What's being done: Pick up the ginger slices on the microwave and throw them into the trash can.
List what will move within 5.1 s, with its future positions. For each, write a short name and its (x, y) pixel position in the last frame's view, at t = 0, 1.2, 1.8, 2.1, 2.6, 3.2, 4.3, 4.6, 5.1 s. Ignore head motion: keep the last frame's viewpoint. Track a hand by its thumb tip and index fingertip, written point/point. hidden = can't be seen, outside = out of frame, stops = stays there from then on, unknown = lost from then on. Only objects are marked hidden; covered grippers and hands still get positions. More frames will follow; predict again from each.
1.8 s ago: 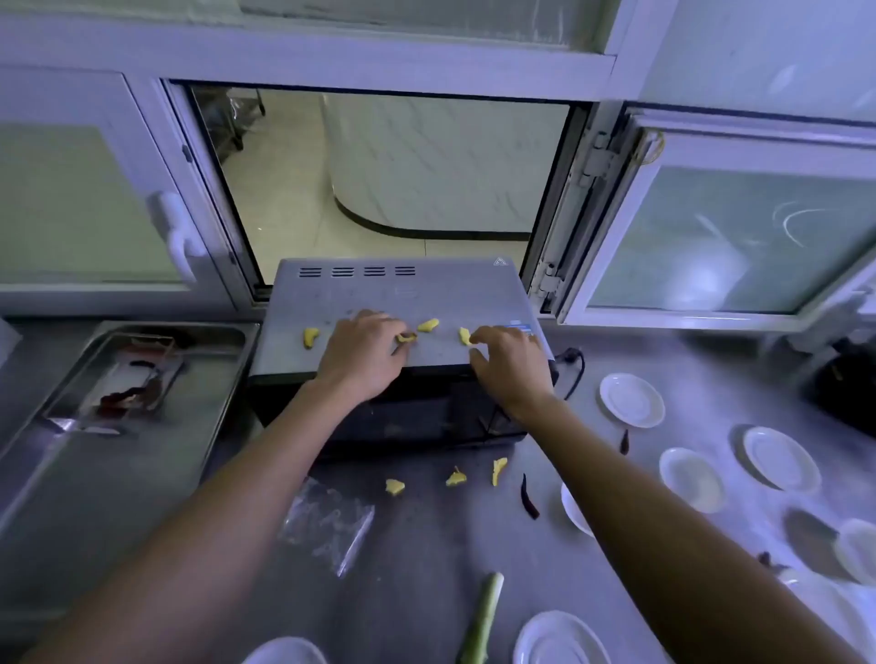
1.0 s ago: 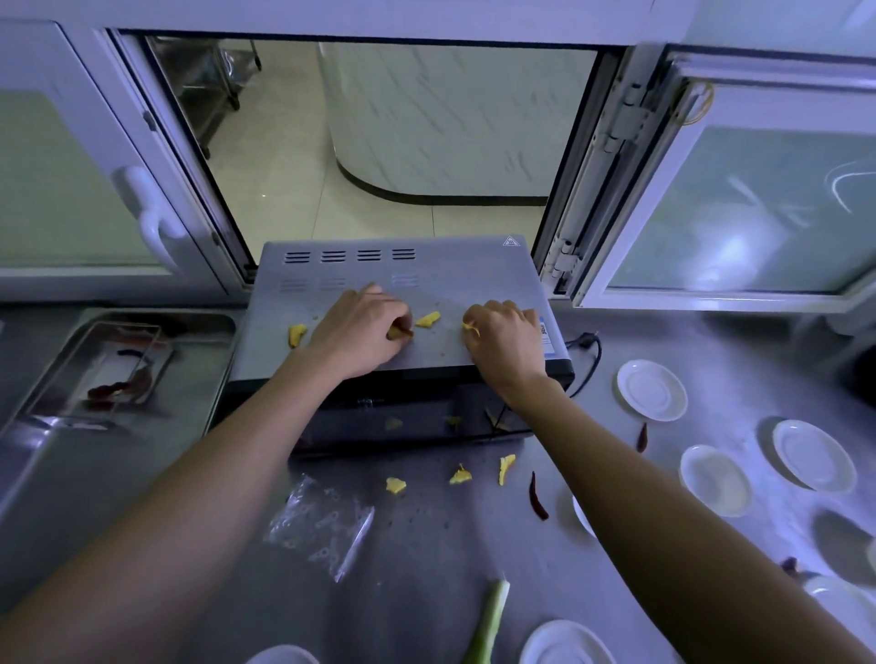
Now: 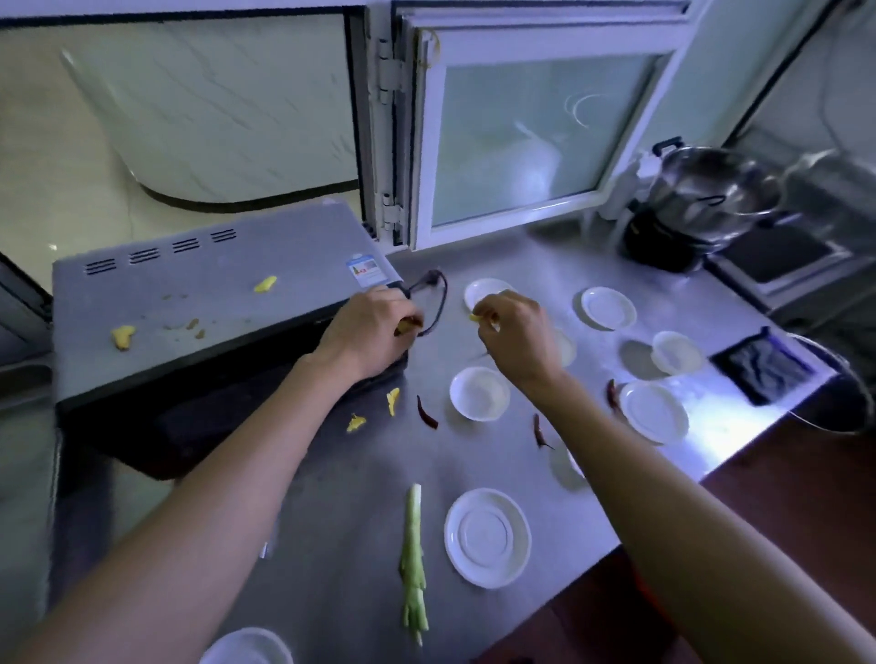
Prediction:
ginger slice: (405, 326) outside (829, 554) (779, 564) (738, 563) hidden hidden hidden hidden
ginger slice: (476, 318) outside (852, 588) (796, 593) (745, 582) (718, 575) hidden hidden hidden
left hand: (412, 327)/(416, 320) outside (832, 553)/(832, 550) (781, 564)/(781, 562) (737, 563)/(741, 563) (713, 563)/(715, 564) (736, 568)/(733, 560) (810, 556)/(806, 539) (858, 465)/(842, 438)
right hand: (493, 321)/(480, 315) outside (857, 599)/(851, 591) (799, 601)/(795, 595) (748, 590)/(746, 583) (723, 578)/(720, 574) (761, 596)/(761, 593) (833, 577)/(830, 568) outside

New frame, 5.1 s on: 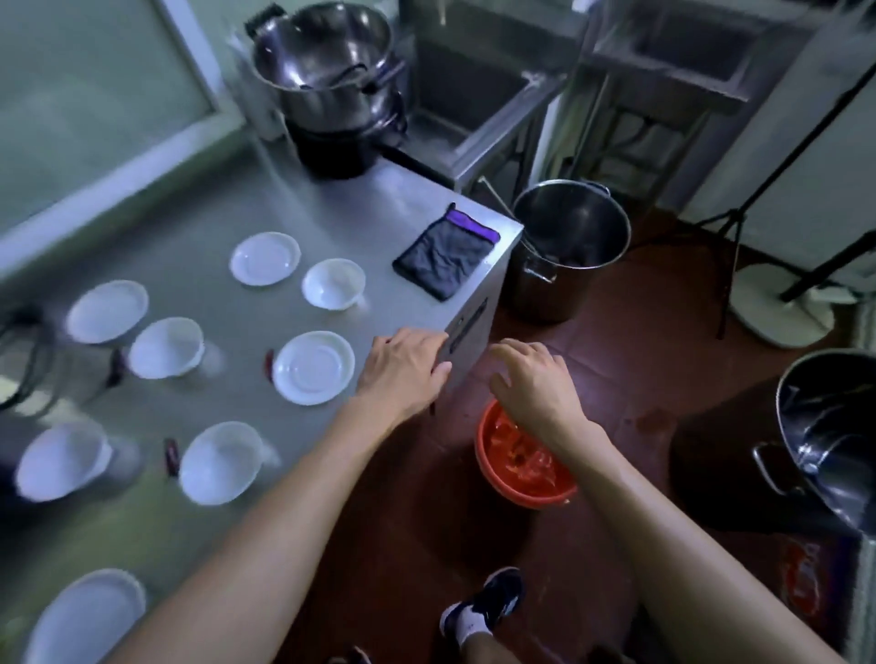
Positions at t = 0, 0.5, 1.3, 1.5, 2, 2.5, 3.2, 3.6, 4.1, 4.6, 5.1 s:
ginger slice: hidden hidden outside outside outside outside outside outside outside (132, 425) (442, 420)
ginger slice: hidden outside outside outside outside outside outside outside outside (215, 403) (496, 433)
left hand: (448, 360)/(443, 332) (137, 439)/(136, 400) outside outside outside outside outside outside outside (124, 427)/(130, 422) (440, 423)/(444, 413)
right hand: (494, 376)/(489, 351) (220, 416)/(220, 384) outside outside outside outside outside outside outside (213, 417)/(215, 412) (504, 442)/(507, 445)

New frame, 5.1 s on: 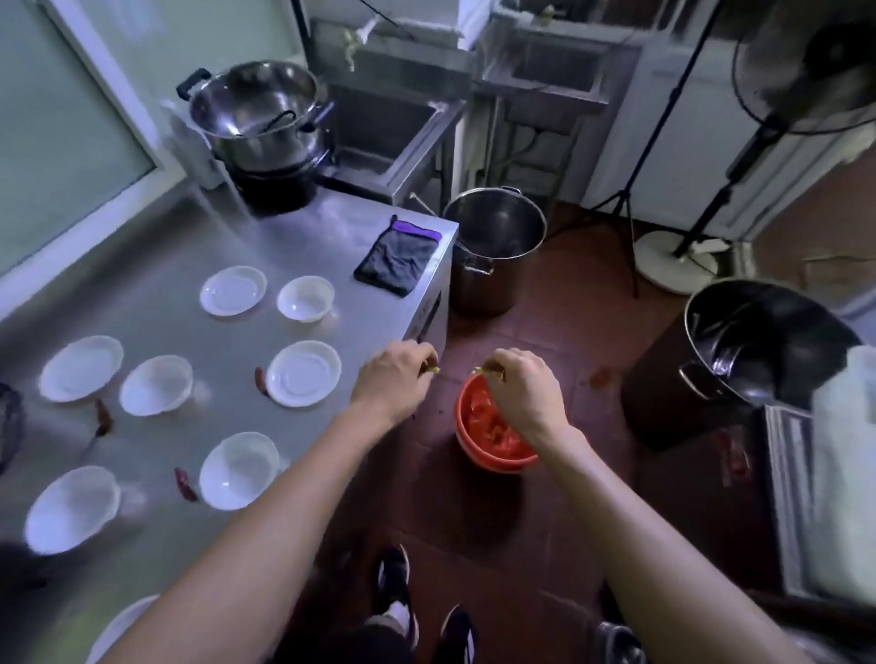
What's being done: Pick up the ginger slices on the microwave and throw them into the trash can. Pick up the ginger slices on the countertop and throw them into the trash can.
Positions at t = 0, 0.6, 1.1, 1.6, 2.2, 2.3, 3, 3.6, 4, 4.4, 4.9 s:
ginger slice: (434, 368) (489, 357) (506, 391) (503, 413) (493, 419) hidden hidden hidden hidden hidden hidden
ginger slice: (478, 370) (519, 372) (523, 408) (512, 421) (501, 426) (498, 426) hidden hidden hidden hidden hidden
left hand: (433, 371)/(434, 363) (488, 359)/(489, 353) (504, 393)/(505, 389) (499, 412)/(500, 410) (494, 417)/(494, 416) (492, 418)/(494, 416) (501, 407)/(502, 394) (508, 334)/(500, 318) (427, 300)/(415, 280) (240, 409)/(230, 384) outside
right hand: (486, 372)/(489, 375) (523, 373)/(522, 373) (526, 409)/(525, 408) (516, 424)/(513, 421) (504, 425)/(503, 425) (505, 427)/(503, 425) (520, 414)/(520, 405) (532, 339)/(526, 330) (462, 293)/(449, 278) (282, 366)/(268, 344) (36, 569)/(15, 545)

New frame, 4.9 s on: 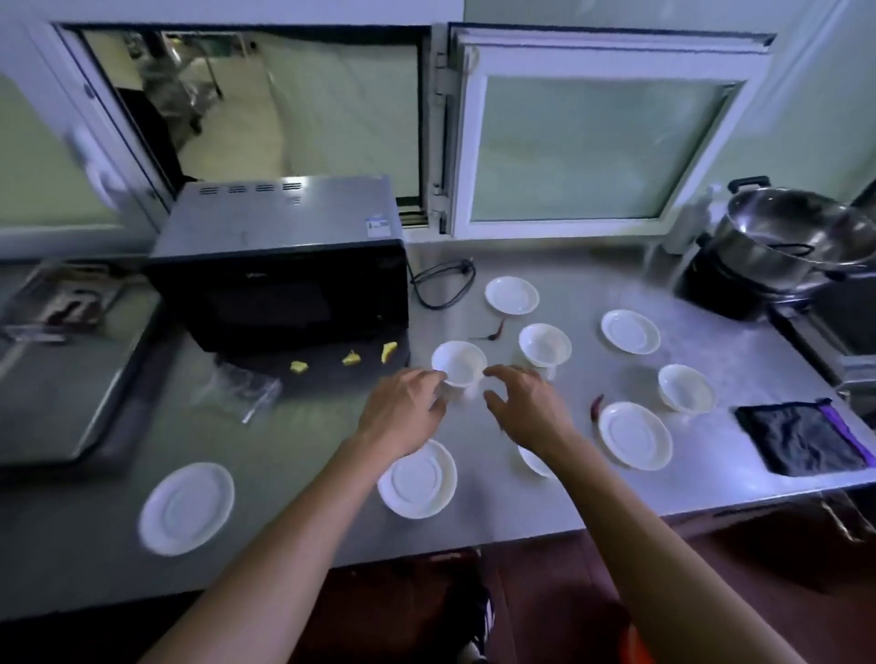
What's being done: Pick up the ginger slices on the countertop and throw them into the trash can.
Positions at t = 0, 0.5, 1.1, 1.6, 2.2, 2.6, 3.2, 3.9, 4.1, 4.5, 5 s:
ginger slice: (352, 359) (352, 359) (352, 359) (354, 356) (356, 358) (354, 358) (356, 353) (487, 375) (567, 437) (759, 629) outside
ginger slice: (389, 350) (389, 350) (389, 350) (388, 348) (390, 353) (391, 353) (392, 348) (528, 390) (615, 464) outside outside
left hand: (441, 398)/(444, 376) (371, 368)/(371, 355) (349, 360)/(351, 352) (348, 361)/(353, 352) (350, 363)/(354, 354) (349, 363)/(350, 356) (354, 357)/(354, 353) (485, 379)/(488, 375) (562, 438)/(568, 435) (755, 630)/(761, 622) outside
right hand: (488, 393)/(486, 371) (414, 363)/(413, 356) (391, 360)/(391, 354) (383, 355)/(387, 351) (392, 360)/(390, 352) (393, 354)/(391, 351) (398, 352)/(395, 353) (531, 409)/(529, 402) (620, 488)/(616, 479) outside outside

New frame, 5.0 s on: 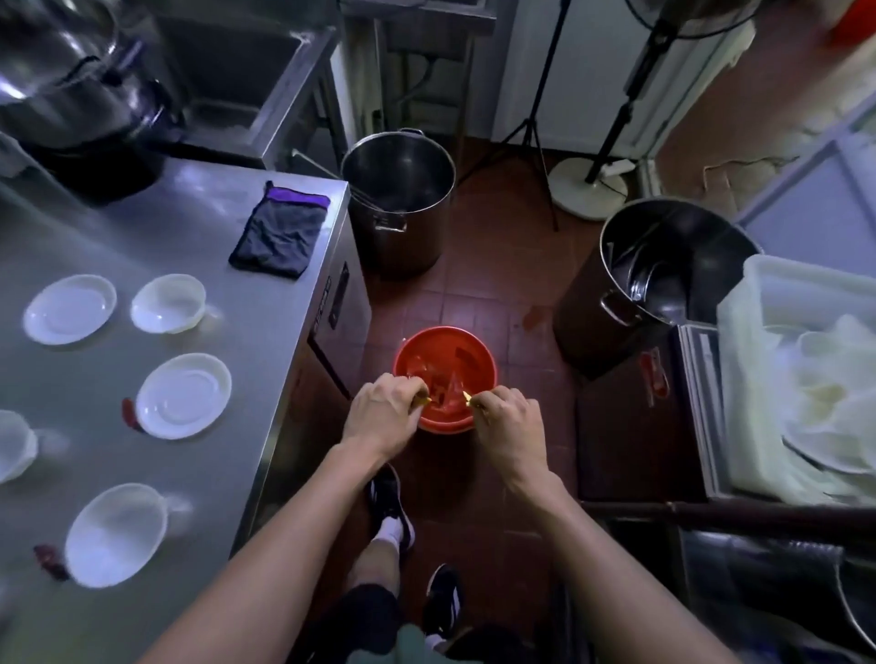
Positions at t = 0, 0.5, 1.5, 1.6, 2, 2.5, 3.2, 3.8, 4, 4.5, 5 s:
ginger slice: (427, 398) (421, 349) (440, 376) (439, 378) (431, 380) hidden hidden hidden hidden hidden hidden
ginger slice: (468, 397) (453, 357) (445, 381) (442, 384) (438, 383) hidden hidden hidden hidden hidden hidden
left hand: (425, 404)/(425, 393) (422, 353)/(422, 346) (434, 373)/(436, 375) (432, 376)/(434, 377) (430, 381)/(431, 376) (423, 374)/(423, 367) (413, 301)/(406, 288) (315, 249)/(295, 234) (241, 280)/(219, 264) (62, 535)/(25, 511) outside
right hand: (481, 406)/(476, 406) (459, 366)/(457, 364) (448, 385)/(446, 384) (445, 388)/(443, 386) (442, 391)/(441, 386) (444, 380)/(445, 375) (437, 302)/(434, 297) (357, 241)/(336, 232) (296, 259)/(278, 247) (112, 477)/(93, 463) outside

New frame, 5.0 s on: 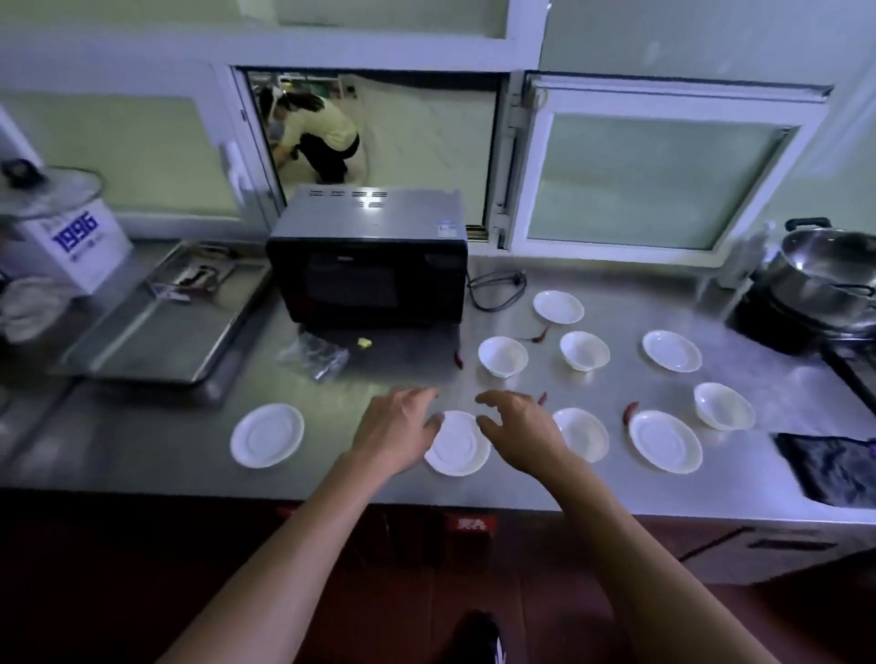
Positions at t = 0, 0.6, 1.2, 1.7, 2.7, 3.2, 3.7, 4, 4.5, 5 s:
ginger slice: (364, 342) (364, 342) (364, 342) (363, 339) (363, 349) (368, 346) (444, 354) (533, 411) (723, 615) outside
clear plastic bag: (313, 356) (313, 356) (313, 356) (313, 356) (310, 350) (318, 343) (399, 331) (489, 365) (668, 523) (793, 638)
left hand: (440, 413)/(436, 391) (369, 362)/(365, 349) (333, 368)/(329, 351) (338, 367)/(323, 342) (317, 362)/(321, 355) (320, 357)/(327, 347) (390, 355)/(401, 347) (478, 384)/(489, 384) (657, 557)/(683, 551) outside
right hand: (479, 416)/(477, 398) (405, 356)/(402, 345) (375, 350)/(373, 341) (360, 348)/(360, 337) (361, 347)/(360, 337) (369, 343)/(364, 342) (443, 353)/(441, 349) (531, 411)/(532, 408) (728, 621)/(728, 618) outside

